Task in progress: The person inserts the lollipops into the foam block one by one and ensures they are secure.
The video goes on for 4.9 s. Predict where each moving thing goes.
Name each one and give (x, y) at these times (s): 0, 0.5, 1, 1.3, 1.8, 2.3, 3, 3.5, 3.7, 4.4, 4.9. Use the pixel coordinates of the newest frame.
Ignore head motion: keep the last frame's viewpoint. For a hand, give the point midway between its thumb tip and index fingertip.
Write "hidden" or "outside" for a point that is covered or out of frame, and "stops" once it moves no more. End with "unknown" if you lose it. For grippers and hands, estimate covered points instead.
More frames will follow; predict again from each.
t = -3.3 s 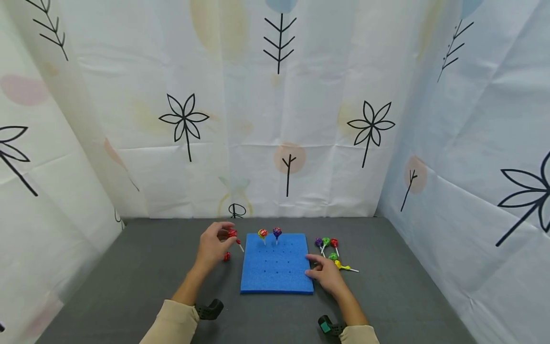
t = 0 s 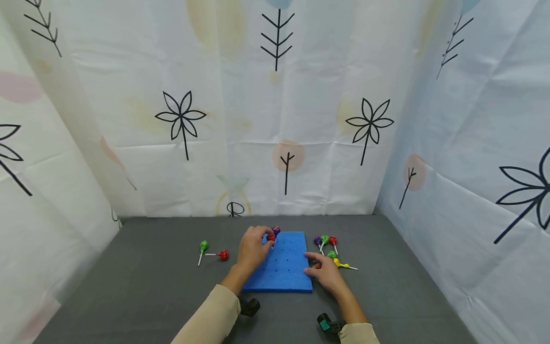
red lollipop: (223, 255) (223, 255) (223, 255) hidden hidden hidden (223, 256) (223, 254) (224, 250) (232, 246) (237, 243)
left hand: (272, 239) (267, 235) (256, 239) (249, 244) (236, 253) (227, 257) (224, 260) (225, 257) (226, 254) (233, 248) (237, 245)

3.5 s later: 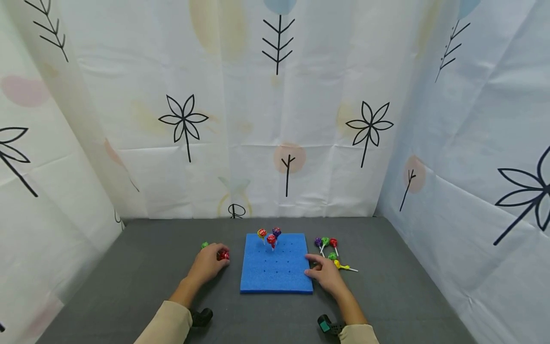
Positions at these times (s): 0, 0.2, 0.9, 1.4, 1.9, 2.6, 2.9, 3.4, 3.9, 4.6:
red lollipop: (224, 255) (225, 251) (233, 246) (238, 244) (245, 238) (263, 226) (269, 224) (283, 225) (286, 230) (289, 234)
left hand: (226, 258) (228, 255) (234, 249) (238, 246) (245, 241) (265, 227) (272, 224) (285, 225) (288, 230) (291, 236)

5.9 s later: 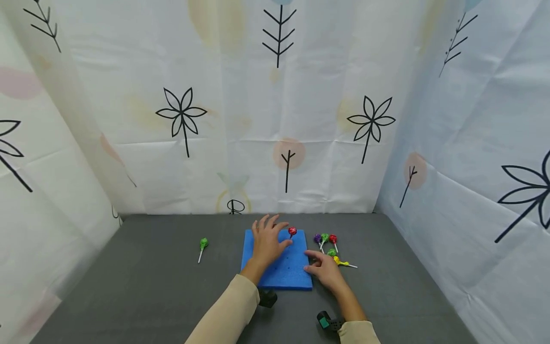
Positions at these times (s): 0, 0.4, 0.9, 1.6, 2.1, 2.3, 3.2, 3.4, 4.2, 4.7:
left hand: (288, 233) (288, 233) (280, 236) (261, 247) (243, 246) (237, 246) (212, 243) (208, 243) (206, 245) (208, 248)

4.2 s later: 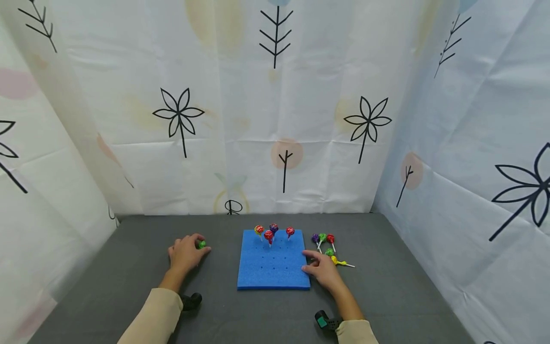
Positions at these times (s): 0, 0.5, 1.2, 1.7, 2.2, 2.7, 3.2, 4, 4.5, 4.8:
green lollipop: (201, 245) (203, 246) (214, 235) (226, 233) (237, 233) (246, 236) (250, 237) (252, 237) stops
left hand: (203, 246) (206, 248) (218, 236) (227, 233) (238, 236) (248, 237) (250, 238) stops

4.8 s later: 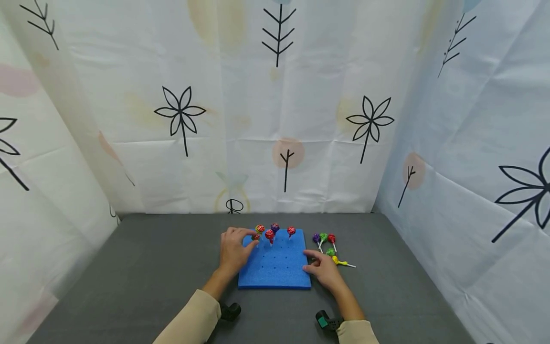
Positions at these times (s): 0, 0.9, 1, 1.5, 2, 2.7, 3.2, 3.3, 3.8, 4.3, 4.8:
left hand: (255, 239) (243, 246) (242, 248) (241, 253) (243, 262) stops
right hand: (302, 261) (302, 262) (302, 261) (303, 261) (302, 261) (312, 252) (324, 229) (325, 226) (325, 223) (328, 231) (330, 237)

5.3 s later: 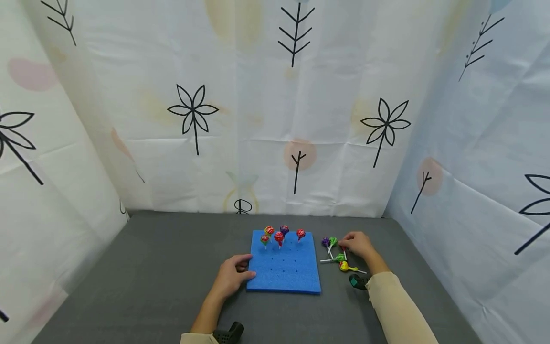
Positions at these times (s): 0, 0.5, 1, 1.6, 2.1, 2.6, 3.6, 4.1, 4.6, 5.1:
red lollipop: (343, 244) (348, 239) (346, 233) (332, 239) (320, 241) (311, 240) (301, 240) stops
right hand: (342, 245) (346, 238) (348, 230) (333, 240) (320, 243) (311, 241) (300, 241) (300, 241) (300, 243) (313, 237)

